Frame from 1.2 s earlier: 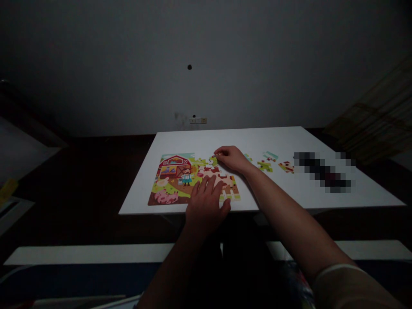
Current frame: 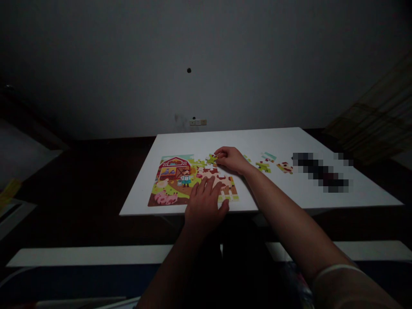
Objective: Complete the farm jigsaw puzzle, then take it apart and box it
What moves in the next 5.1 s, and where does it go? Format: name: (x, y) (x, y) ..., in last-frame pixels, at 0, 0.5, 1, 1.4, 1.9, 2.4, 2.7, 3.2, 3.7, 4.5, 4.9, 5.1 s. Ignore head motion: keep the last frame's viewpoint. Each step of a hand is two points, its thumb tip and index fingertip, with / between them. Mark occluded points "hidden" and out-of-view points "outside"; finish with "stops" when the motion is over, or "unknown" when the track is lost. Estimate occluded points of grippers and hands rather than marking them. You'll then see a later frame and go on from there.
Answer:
green puzzle piece with dark spots: (212, 160) (212, 160) (213, 159) (216, 160) (273, 185) (285, 187) stops
pink and brown cow puzzle piece: (285, 167) (285, 167) (285, 167) (285, 167) (285, 167) (285, 167) (285, 167) (285, 167) (285, 167) (285, 169) (269, 167) (259, 166)
right hand: (217, 162)/(214, 156) (217, 163)/(213, 156) (218, 158)/(213, 154) (222, 158)/(217, 154) (278, 182)/(270, 181) (300, 185)/(290, 181) (305, 186)/(293, 181) (308, 188)/(294, 182) (307, 188)/(294, 183) (289, 174)/(279, 166) unknown

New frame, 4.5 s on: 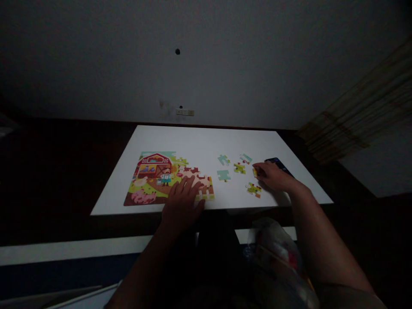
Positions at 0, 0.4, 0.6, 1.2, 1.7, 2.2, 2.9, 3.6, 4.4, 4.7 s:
pink and brown cow puzzle piece: (257, 172) (243, 171) (234, 170) (210, 168) (205, 171) stops
yellow-green puzzle piece: (239, 168) (239, 168) (239, 168) (239, 168) (239, 168) (239, 168) (239, 168) (239, 172) (192, 163) (189, 164)

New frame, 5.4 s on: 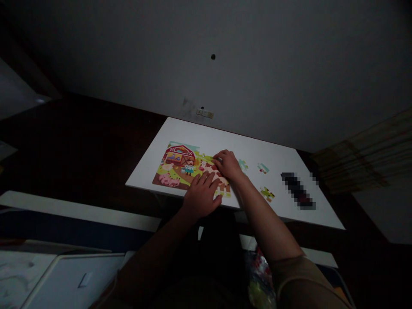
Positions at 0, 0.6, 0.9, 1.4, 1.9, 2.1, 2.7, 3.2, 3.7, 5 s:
green puzzle piece with dark spots: (267, 194) (267, 194) (267, 194) (267, 194) (267, 194) (267, 194) (267, 194) (269, 191) (263, 183) (226, 163)
right hand: (214, 160)/(213, 158) (262, 164)/(255, 161) (255, 176)/(249, 170) (248, 168)/(242, 158) (247, 171)/(244, 160) (248, 170)/(246, 160) (288, 170)/(280, 163) (272, 196)/(271, 186) (266, 183)/(263, 179) (224, 163)/(222, 161)

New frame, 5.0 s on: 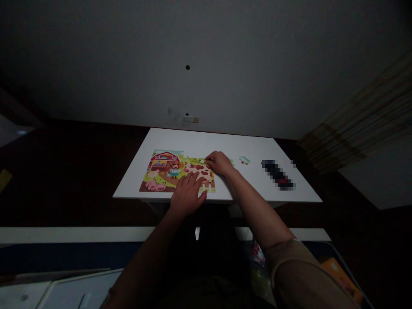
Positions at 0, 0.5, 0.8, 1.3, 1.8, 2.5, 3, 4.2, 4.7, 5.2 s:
pale blue corner puzzle piece: (245, 160) (245, 160) (245, 160) (243, 158) (208, 153) stops
pale blue sky puzzle piece: (231, 161) (231, 161) (231, 161) (231, 161) hidden hidden hidden hidden (220, 153) (198, 152)
right hand: (207, 162)/(205, 161) (248, 154)/(243, 152) (259, 158)/(257, 150) (244, 160)/(244, 153) (210, 154)/(208, 150) (209, 155)/(209, 155) (211, 163)/(206, 163) unknown

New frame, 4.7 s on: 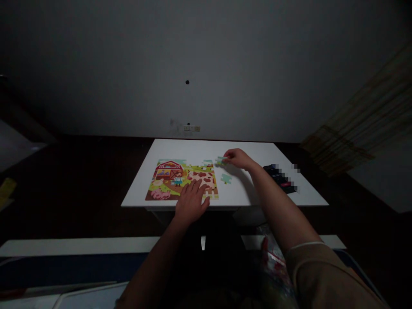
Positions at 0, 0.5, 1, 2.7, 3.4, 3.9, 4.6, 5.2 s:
pale blue sky puzzle piece: (221, 160) (201, 160) (200, 161) (187, 161) stops
pale blue sky puzzle piece: (226, 179) (226, 179) (226, 179) hidden (225, 178) (205, 161) (198, 161) (195, 162)
right hand: (224, 161)/(224, 161) (203, 160)/(202, 159) (204, 160)/(201, 160) (194, 161)/(192, 160) (226, 184)/(226, 177) (206, 163)/(205, 159) (202, 165)/(198, 164) (197, 173)/(197, 162)

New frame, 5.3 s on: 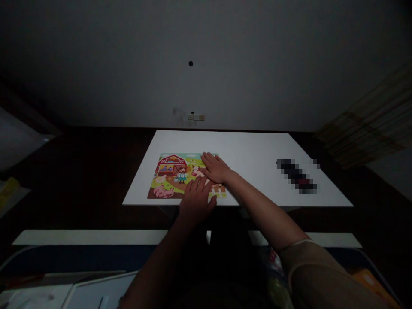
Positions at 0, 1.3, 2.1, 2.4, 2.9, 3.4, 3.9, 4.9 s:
clear plastic bag: hidden (335, 301) (240, 163) (246, 164) stops
left hand: (215, 197)/(214, 183) (217, 199)/(217, 185) (220, 206)/(219, 187) (220, 206)/(219, 186) (215, 207)/(217, 190) (214, 204)/(216, 189) (207, 200)/(215, 187) (206, 190)/(209, 182)
right hand: (202, 170)/(202, 157) (357, 300)/outside (258, 164)/(249, 162) (246, 190)/(240, 186) (227, 210)/(219, 199) (226, 205)/(219, 197) (232, 193)/(225, 187) (220, 190)/(219, 186)

